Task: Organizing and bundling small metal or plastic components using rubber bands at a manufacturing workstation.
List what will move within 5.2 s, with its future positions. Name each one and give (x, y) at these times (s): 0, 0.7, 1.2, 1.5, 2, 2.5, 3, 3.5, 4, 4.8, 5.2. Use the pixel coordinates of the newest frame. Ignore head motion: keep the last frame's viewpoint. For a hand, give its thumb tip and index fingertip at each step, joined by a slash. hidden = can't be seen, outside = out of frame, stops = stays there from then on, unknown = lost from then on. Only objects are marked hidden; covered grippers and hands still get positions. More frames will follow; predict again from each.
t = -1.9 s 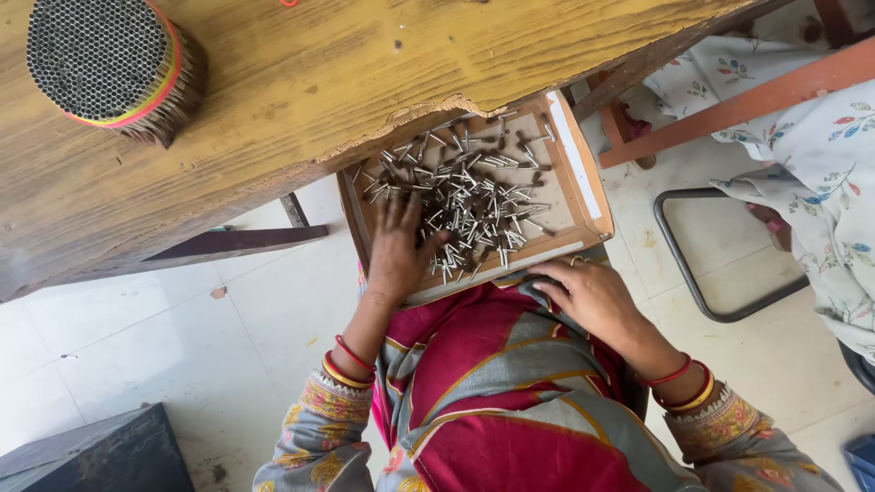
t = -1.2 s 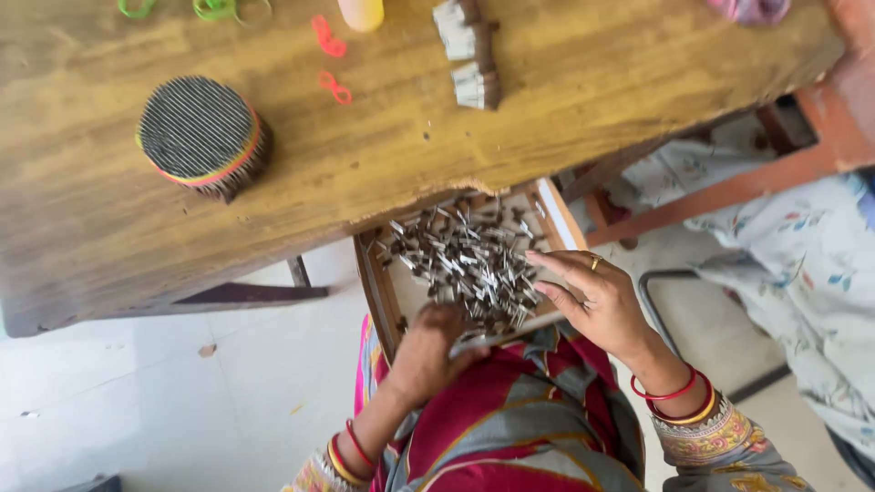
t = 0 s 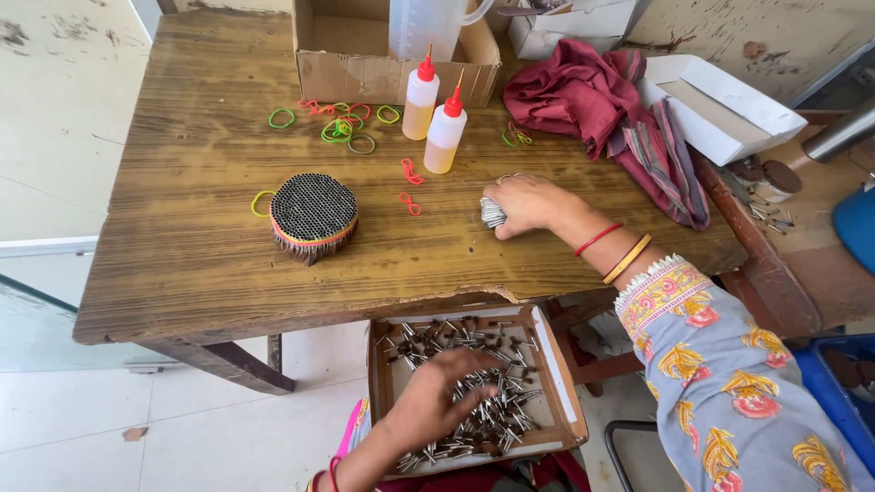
small bunch of metal brush tips: (494, 210) (481, 193) (509, 351) (479, 366) (505, 395) hidden hidden hidden hidden hidden hidden
left hand: (495, 392)/(498, 365) (476, 168)/(484, 175) (518, 340)/(519, 325) (481, 353)/(481, 344) (519, 394)/(511, 365) (506, 348)/(503, 324) (510, 341)/(504, 316) (509, 360)/(500, 329) (497, 356)/(490, 328) (515, 373)/(503, 338) (493, 341)/(482, 317)
right hand: (501, 234)/(496, 201) (494, 219)/(498, 200) (506, 390)/(493, 309) (498, 400)/(496, 395) (492, 435)/(518, 362) (527, 353)/(494, 337) (521, 347)/(495, 329) (520, 348)/(496, 326) (505, 350)/(483, 330) (520, 348)/(501, 323) (506, 350)/(486, 334)

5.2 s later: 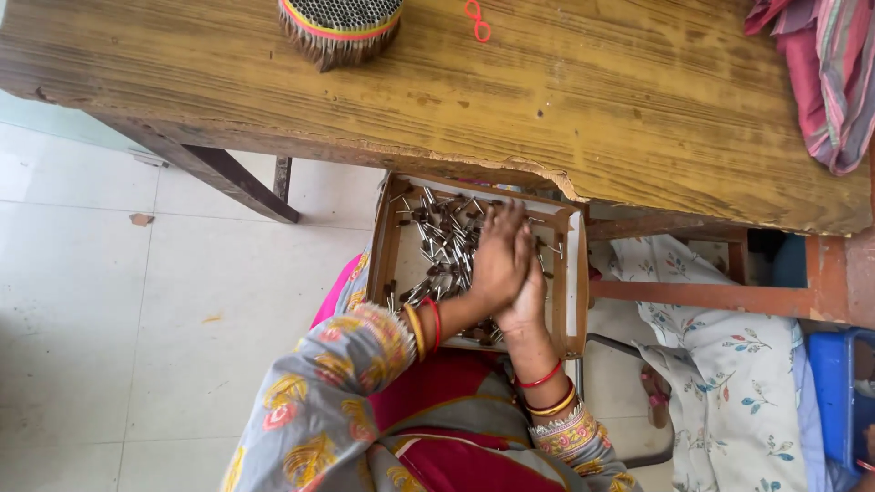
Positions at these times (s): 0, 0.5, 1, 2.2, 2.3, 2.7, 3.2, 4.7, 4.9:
left hand: (525, 228)/(520, 199) (521, 225)/(512, 194) (519, 225)/(509, 193) (519, 229)/(515, 199) (528, 239)/(527, 205) (524, 236)/(521, 201) (521, 237)/(526, 212) (510, 216)/(500, 186) (529, 239)/(523, 202)
right hand: (534, 243)/(514, 220) (532, 246)/(516, 221) (531, 242)/(515, 219) (523, 243)/(497, 225) (536, 242)/(512, 215) (531, 247)/(501, 220) (531, 243)/(502, 216) (546, 253)/(527, 217) (535, 242)/(512, 214)

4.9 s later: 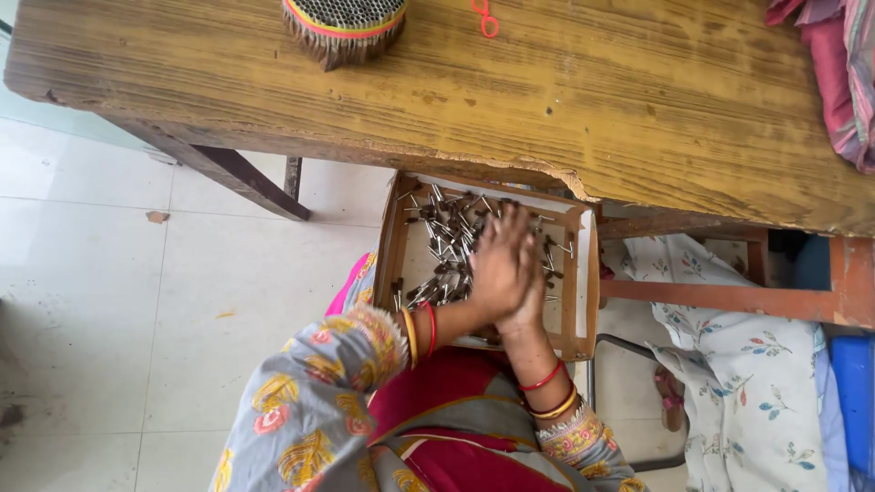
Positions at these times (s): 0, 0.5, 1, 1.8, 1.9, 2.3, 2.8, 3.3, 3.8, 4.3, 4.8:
small bunch of metal brush tips: hidden hidden hidden hidden hidden hidden (501, 279) (522, 270) hidden hidden hidden
left hand: (531, 240)/(525, 203) (515, 228)/(500, 194) (513, 222)/(499, 186) (516, 229)/(503, 193) (529, 253)/(521, 215) (509, 214)/(491, 182) (501, 209)/(484, 183) (522, 241)/(517, 203) (498, 211)/(498, 183) (473, 304)/(483, 300) (418, 225)/(473, 231)
right hand: (538, 243)/(515, 215) (523, 242)/(497, 217) (522, 240)/(494, 218) (519, 238)/(493, 212) (531, 244)/(510, 211) (522, 246)/(496, 222) (515, 246)/(485, 229) (552, 243)/(508, 239) (603, 285)/(613, 248) (515, 361)/(513, 342) (522, 386)/(521, 369)

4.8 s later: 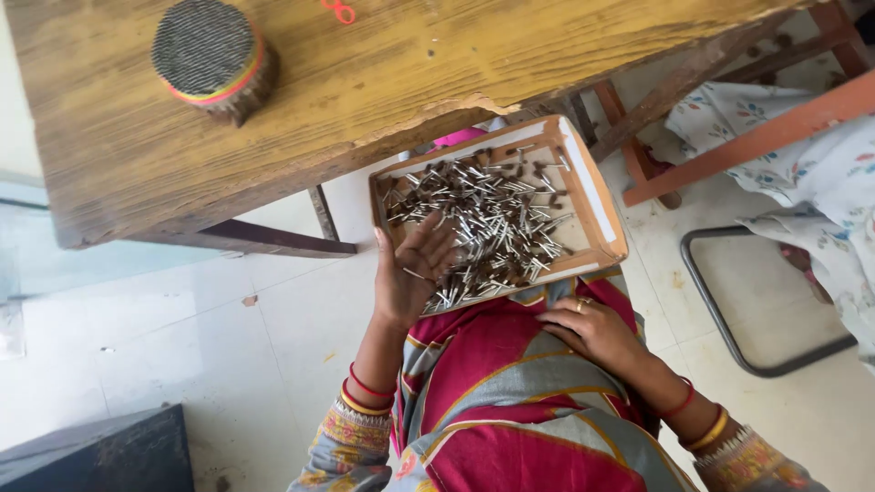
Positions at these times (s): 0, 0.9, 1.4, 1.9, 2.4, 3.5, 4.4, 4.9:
shallow cardboard tray of brush tips: (495, 217) (495, 217) (495, 217) (495, 217) (495, 217) (494, 236) (499, 236) (490, 249)
single metal brush tip: (417, 275) (439, 277) (442, 272) (429, 258) (435, 256) hidden hidden hidden
left hand: (375, 230)/(437, 214) (384, 220)/(491, 232) (383, 213)/(491, 209) (357, 210)/(451, 168) (363, 213)/(448, 165) (470, 323)/(459, 278) (489, 323)/(484, 315) (489, 295)/(485, 247)
right hand: (551, 334)/(543, 318) (443, 261)/(439, 245) (456, 246)/(439, 238) (464, 225)/(476, 186) (469, 236)/(478, 179) (527, 324)/(520, 310) (527, 313)/(510, 309) (497, 309)/(488, 244)

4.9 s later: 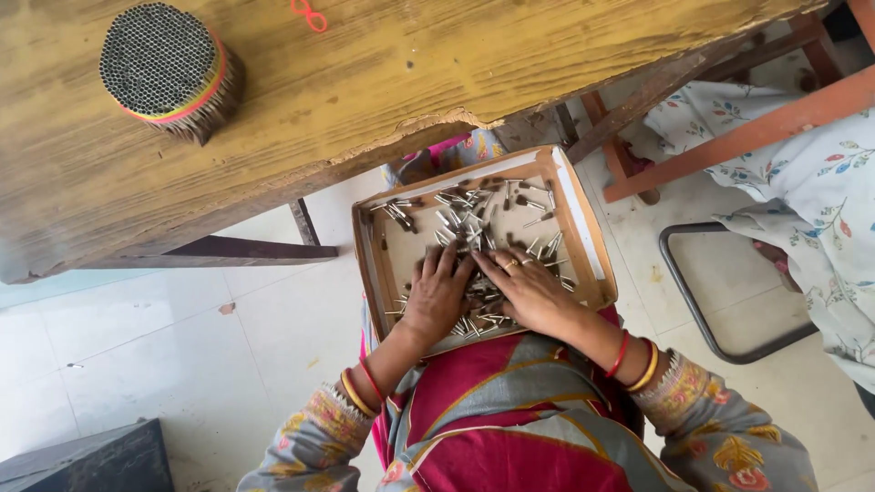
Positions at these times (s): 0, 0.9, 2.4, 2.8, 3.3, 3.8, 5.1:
large round bundle of brush tips: (170, 70) (170, 70) (170, 70) (206, 19) (437, 27) (455, 5) outside
red rubber band: (195, 105) (195, 105) (195, 105) (253, 46) outside outside (433, 12)
left hand: (477, 300)/(472, 252) (173, 103)/(87, 28) (392, 218)/(375, 171) (271, 45)/outside (450, 94)/outside (436, 84)/outside (419, 41)/(414, 28)
right hand: (486, 315)/(475, 250) (542, 215)/(532, 185) (519, 262)/(507, 215) (484, 207)/(459, 143) (459, 106)/outside (476, 82)/outside (438, 76)/outside

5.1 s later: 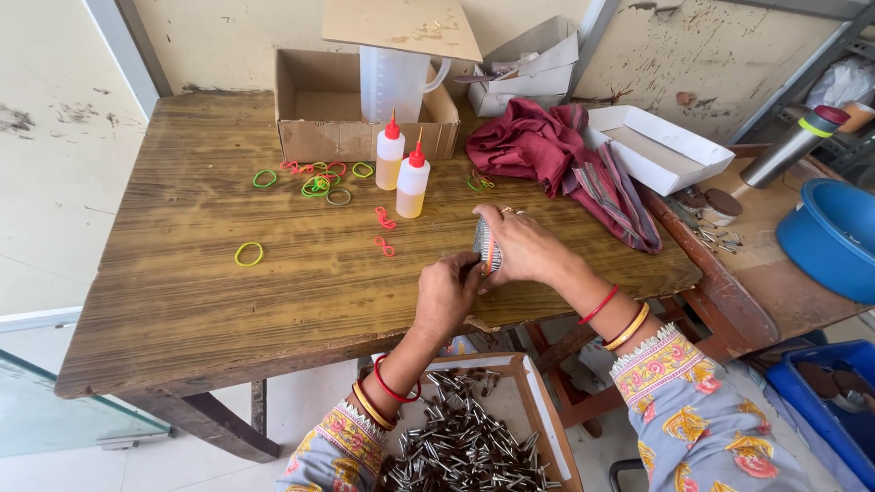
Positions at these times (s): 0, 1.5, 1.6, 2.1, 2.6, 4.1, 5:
red rubber band: (489, 251) (484, 257) (479, 256) (440, 238) (454, 247) (453, 240) (469, 244)
left hand: (482, 265)/(476, 257) (476, 259)/(474, 264) (471, 250)/(477, 257) (460, 247)/(460, 211) (484, 269)/(471, 269) (475, 255)/(468, 258) (493, 262)/(488, 256)
right hand: (484, 286)/(482, 208) (484, 283)/(490, 210) (487, 289)/(489, 213) (495, 287)/(495, 207) (486, 284)/(484, 208) (497, 298)/(496, 221) (490, 285)/(507, 218)

